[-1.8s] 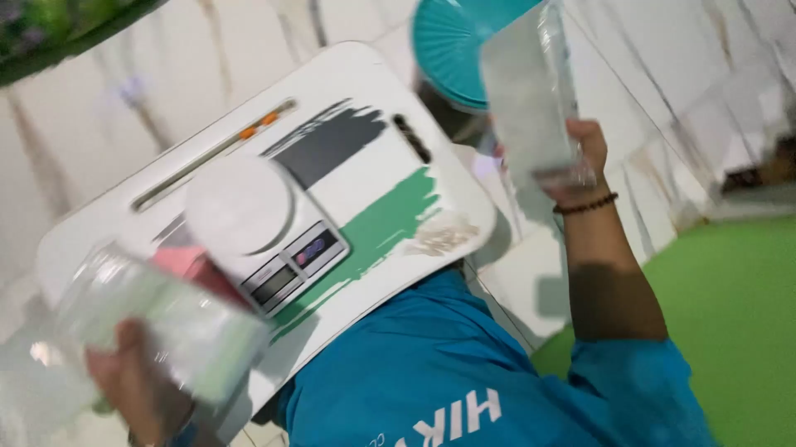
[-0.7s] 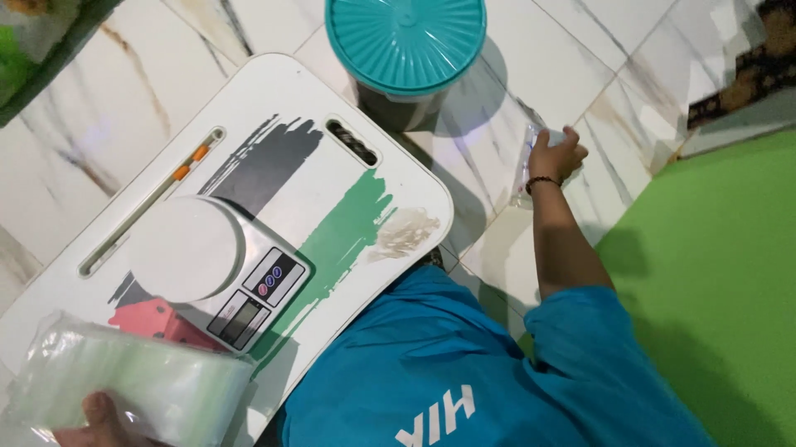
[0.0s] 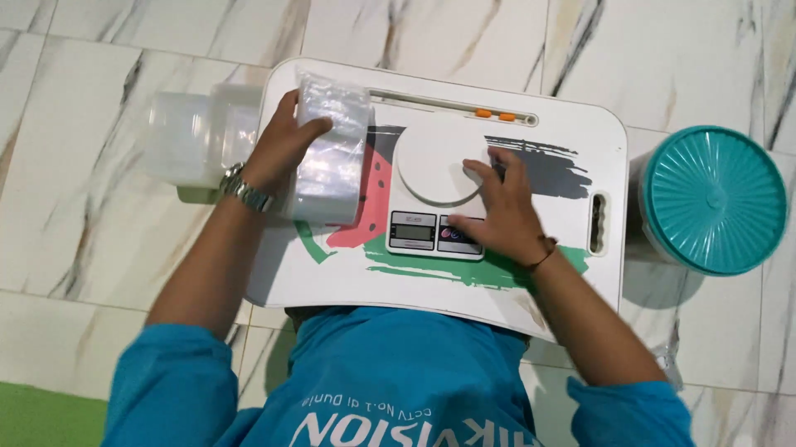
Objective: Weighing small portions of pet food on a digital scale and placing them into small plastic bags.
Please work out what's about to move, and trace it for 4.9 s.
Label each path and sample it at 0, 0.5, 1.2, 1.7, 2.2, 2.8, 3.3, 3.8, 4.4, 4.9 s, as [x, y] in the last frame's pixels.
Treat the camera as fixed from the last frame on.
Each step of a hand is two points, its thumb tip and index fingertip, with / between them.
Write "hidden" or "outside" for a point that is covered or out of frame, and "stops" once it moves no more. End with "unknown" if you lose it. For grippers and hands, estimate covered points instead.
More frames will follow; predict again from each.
stack of clear plastic bags: [330, 149] [325, 158] [416, 174] [405, 185] [401, 188] [399, 193] [340, 144] [316, 157] stops
small clear zip bag: hidden hidden hidden hidden hidden hidden [541, 147] [442, 158] [449, 158] [449, 158]
left hand: [336, 122]/[311, 92] [337, 141]/[301, 99] [396, 205]/[395, 185] [394, 203]/[396, 202] [395, 200]/[400, 202] [401, 209]/[399, 199] [367, 173]/[355, 126] [358, 177]/[338, 123] [378, 188]/[381, 145] [382, 192]/[388, 153]
right hand: [447, 218]/[470, 160] [447, 213]/[469, 159] [488, 197]/[474, 176] [446, 195]/[439, 169] [436, 200]/[437, 177] [432, 201]/[439, 200] [560, 143]/[564, 145] [496, 150]/[500, 157] [456, 217]/[496, 164] [457, 219]/[497, 169]

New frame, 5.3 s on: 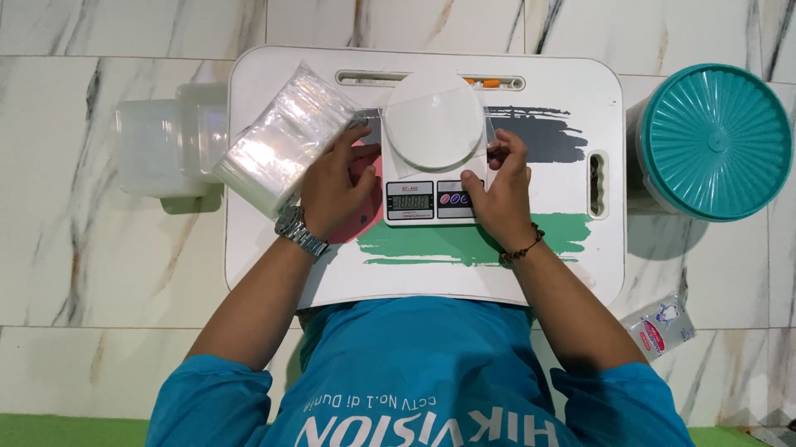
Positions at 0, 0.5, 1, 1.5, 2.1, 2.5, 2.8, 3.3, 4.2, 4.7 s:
round teal ribbed lid: [718, 142] [718, 142] [718, 142] [718, 142] [718, 142] [718, 142] [718, 142] [746, 148] [775, 175] [739, 300]
right hand: [463, 166]/[497, 133] [487, 157]/[513, 132] [485, 157]/[508, 132] [483, 158]/[506, 134] [483, 158]/[504, 135] [480, 159]/[501, 136] [478, 162]/[505, 136] [668, 174]/[695, 162] [757, 231]/[769, 230] outside

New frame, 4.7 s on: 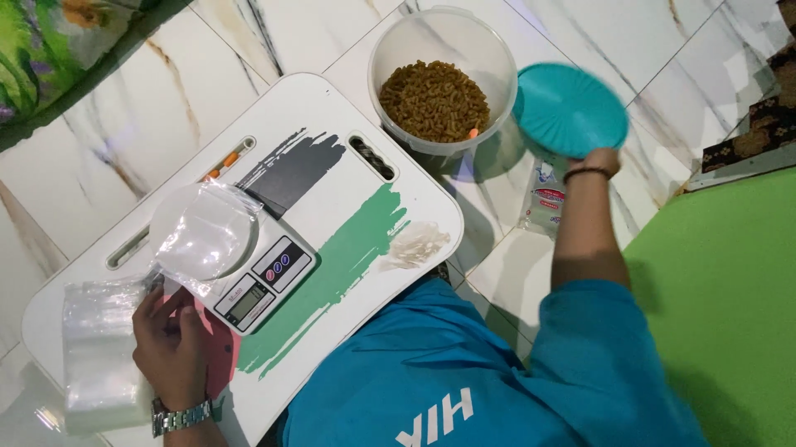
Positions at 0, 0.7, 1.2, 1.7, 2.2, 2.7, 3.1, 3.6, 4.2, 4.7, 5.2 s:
printed plastic bag wrapper: [545, 195] [555, 176] [563, 167] [532, 78] [481, 61] stops
small clear zip bag: [205, 240] [205, 240] [205, 240] [205, 240] [205, 240] [205, 240] [187, 241] [141, 273] [144, 295] stops
round teal ribbed lid: [570, 110] [502, 70] stops
left hand: [187, 313]/[158, 289] [183, 311]/[155, 291] [185, 310]/[158, 288] [183, 314]/[155, 293] [180, 312]/[153, 296] [165, 325]/[143, 302] [157, 324]/[134, 302] [182, 288]/[169, 282] [188, 295]/[200, 295] stops
right hand: [632, 107]/[618, 103] [527, 173]/[553, 168] [538, 184]/[575, 178] [512, 99]/[546, 87] [540, 100]/[544, 96] [388, 48]/[385, 38] [245, 220]/[250, 208] [184, 278]/[197, 273] [203, 307]/[199, 286] [205, 297]/[201, 279] [202, 299]/[195, 281]

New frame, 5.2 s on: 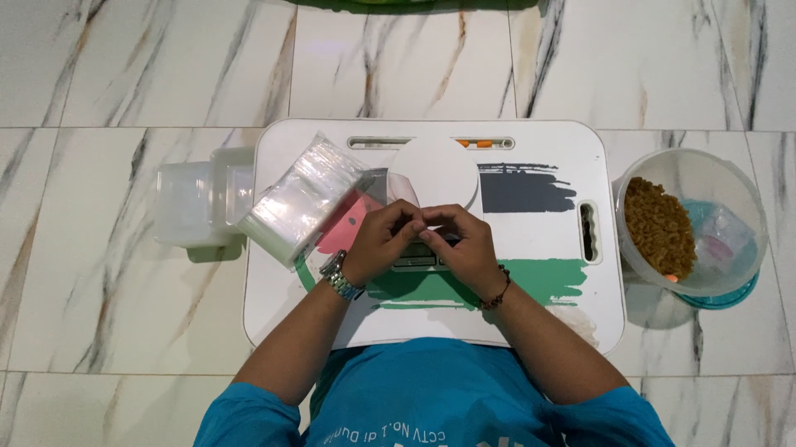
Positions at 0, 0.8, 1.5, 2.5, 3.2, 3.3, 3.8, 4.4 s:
small clear zip bag: [391, 194] [388, 191] [387, 191] [405, 206] [413, 213] [421, 222] [436, 228] [447, 239]
left hand: [418, 219]/[421, 228] [418, 217]/[417, 223] [421, 215]/[415, 226] [410, 221]/[406, 237] [440, 235]/[421, 225] [449, 251]/[428, 208] [438, 241]/[439, 195] [456, 254]/[452, 205]
right hand: [419, 232]/[423, 216] [423, 227]/[419, 217] [430, 225]/[423, 221] [431, 219]/[437, 239] [439, 226]/[428, 228] [444, 226]/[430, 231] [443, 244]/[441, 222] [446, 257]/[448, 226]

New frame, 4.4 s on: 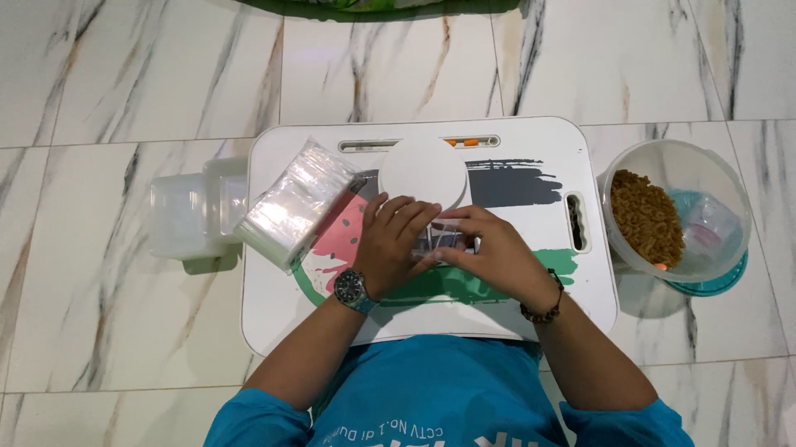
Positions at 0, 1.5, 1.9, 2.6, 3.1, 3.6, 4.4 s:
small clear zip bag: [438, 238] [365, 216] [367, 216] [367, 215] [366, 213] [361, 212] [359, 211]
orange plastic scoop: [660, 266] hidden [646, 262] [641, 246] [664, 204] [652, 197] [656, 201]
left hand: [447, 253]/[441, 204] [325, 186]/[362, 160] [328, 183]/[363, 159] [327, 182]/[361, 157] [334, 183]/[358, 156] [324, 181]/[359, 156] [331, 185]/[360, 157]
right hand: [437, 255]/[437, 225] [615, 244]/[641, 262] [628, 248]/[657, 236] [658, 226]/[648, 222] [751, 208]/[736, 198] [681, 216]/[685, 227] [685, 228]/[679, 230]

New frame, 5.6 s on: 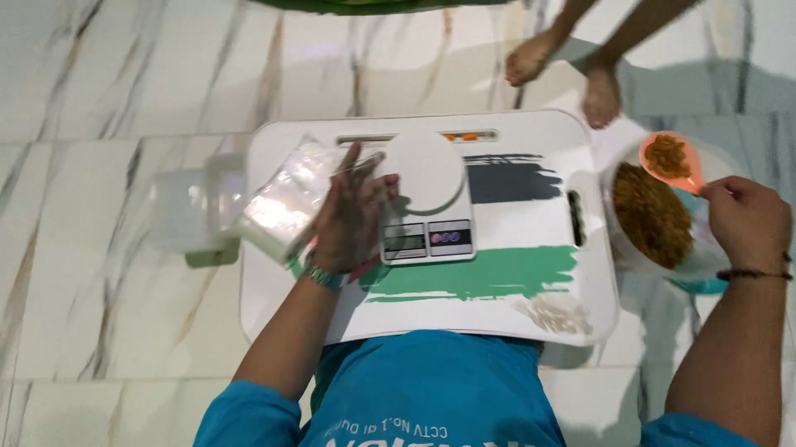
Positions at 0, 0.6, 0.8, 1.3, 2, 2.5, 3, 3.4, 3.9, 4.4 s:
small clear zip bag: [361, 211] [366, 216] [362, 216] [360, 211] [381, 206] [367, 206] [362, 212] [367, 211] stops
orange plastic scoop: [674, 164] [411, 124] [385, 142] [404, 121] [670, 198] [633, 197] [636, 204] [642, 206] [642, 207] [651, 203]
left hand: [338, 177]/[360, 144] [338, 177]/[382, 155] [331, 174]/[379, 159] [316, 169]/[360, 140] [334, 183]/[365, 142] [321, 172]/[359, 137] [317, 174]/[359, 139] [326, 174]/[368, 143] [329, 171]/[371, 140] [330, 160]/[375, 136]
right hand: [712, 194]/[711, 195] [462, 121]/[466, 123] [438, 129]/[436, 130] [457, 122]/[454, 111] [693, 221]/[697, 221] [664, 217]/[663, 222] [671, 227]/[664, 239] [671, 229]/[674, 233] [670, 229]/[674, 231] [684, 227]/[683, 232]

